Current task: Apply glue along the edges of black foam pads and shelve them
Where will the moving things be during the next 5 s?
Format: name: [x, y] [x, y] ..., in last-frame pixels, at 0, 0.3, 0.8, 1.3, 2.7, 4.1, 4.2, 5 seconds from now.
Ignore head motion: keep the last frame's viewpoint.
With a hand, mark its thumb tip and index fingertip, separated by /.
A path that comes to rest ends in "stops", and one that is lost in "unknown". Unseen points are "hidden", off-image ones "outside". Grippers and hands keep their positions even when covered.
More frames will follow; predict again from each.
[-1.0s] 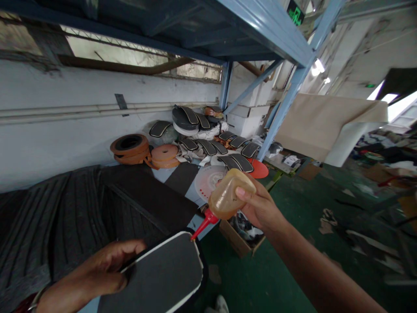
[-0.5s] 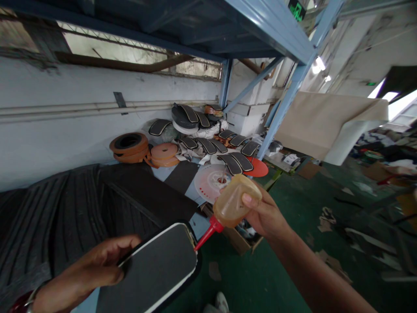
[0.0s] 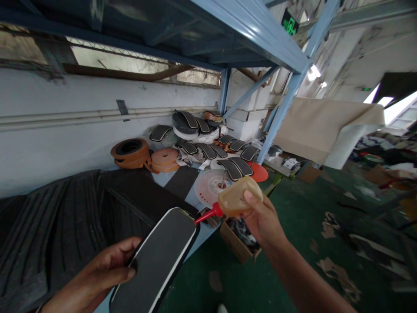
glue squeeze bottle with red nozzle: [237, 199] [238, 204] [231, 220] [219, 242] [236, 232] [278, 196] [275, 203] [292, 251]
black foam pad with white edging: hidden [158, 261] [158, 265] [154, 270] [170, 229] [163, 207] [162, 206] [163, 211]
right hand: [246, 192]/[243, 186] [247, 198]/[245, 193] [240, 213]/[239, 205] [229, 236]/[233, 216] [247, 231]/[253, 214] [286, 191]/[282, 187] [284, 200]/[280, 195] [294, 251]/[291, 244]

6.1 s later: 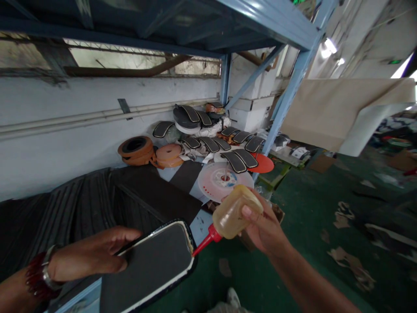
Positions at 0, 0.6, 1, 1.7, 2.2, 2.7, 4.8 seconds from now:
glue squeeze bottle with red nozzle: [234, 214] [253, 207] [246, 212] [227, 225] [220, 239] [217, 213] hidden
black foam pad with white edging: [150, 268] [168, 247] [173, 242] [172, 240] [168, 229] [177, 223] hidden
left hand: [130, 269]/[149, 252] [157, 253]/[169, 239] [165, 244]/[176, 232] [170, 230]/[177, 218] [167, 220]/[169, 211] [171, 222]/[173, 213] unknown
right hand: [244, 207]/[241, 192] [263, 202]/[260, 197] [258, 207]/[256, 200] [237, 222]/[243, 208] [232, 239]/[237, 213] [225, 204]/[223, 203] unknown

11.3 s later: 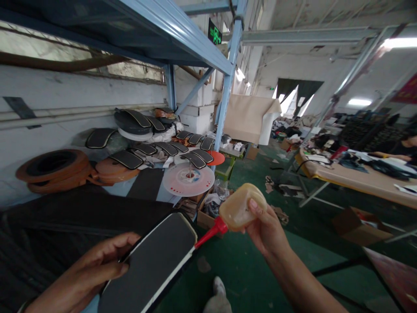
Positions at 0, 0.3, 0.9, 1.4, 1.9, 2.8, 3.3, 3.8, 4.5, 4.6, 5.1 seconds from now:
glue squeeze bottle with red nozzle: [240, 210] [239, 203] [226, 217] [214, 242] [209, 263] [224, 231] [196, 247] [230, 211] [238, 215] [238, 215] [215, 196]
black foam pad with white edging: [153, 264] [153, 262] [152, 258] [146, 270] [142, 259] [151, 235] [146, 229] [128, 218] [131, 218] [130, 217] [132, 258]
right hand: [250, 201]/[243, 194] [248, 196]/[245, 193] [235, 211]/[232, 204] [225, 237]/[227, 215] [220, 264]/[220, 227] [235, 230]/[237, 209] [208, 232]/[202, 231] [234, 204]/[234, 204] [240, 210]/[240, 209] [241, 210]/[242, 209] [223, 189]/[219, 186]

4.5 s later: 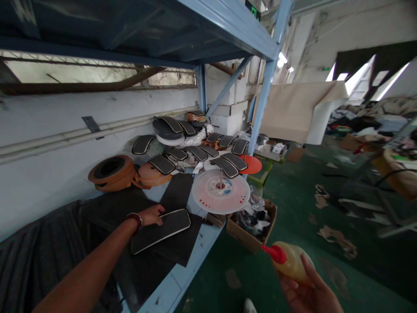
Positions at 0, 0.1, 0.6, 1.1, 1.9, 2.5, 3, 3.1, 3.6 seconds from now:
glue squeeze bottle with red nozzle: [290, 262] [292, 264] [264, 254] [263, 291] [271, 272] [254, 299] outside outside outside
black foam pad with white edging: [161, 230] [160, 230] [154, 300] outside outside outside outside outside [153, 296]
left hand: [164, 217]/[164, 211] [163, 221]/[165, 215] [131, 239]/[139, 239] outside outside/[160, 310] outside/[167, 298] [155, 309]/[168, 276] [155, 303]/[166, 276] [152, 271]/[155, 257]
right hand: [295, 258]/[292, 251] [299, 260]/[297, 253] [280, 248]/[268, 232] [281, 293]/[273, 247] [288, 270]/[278, 246] [273, 301]/[267, 266] outside/[262, 283] outside/[262, 291] outside/[254, 297]

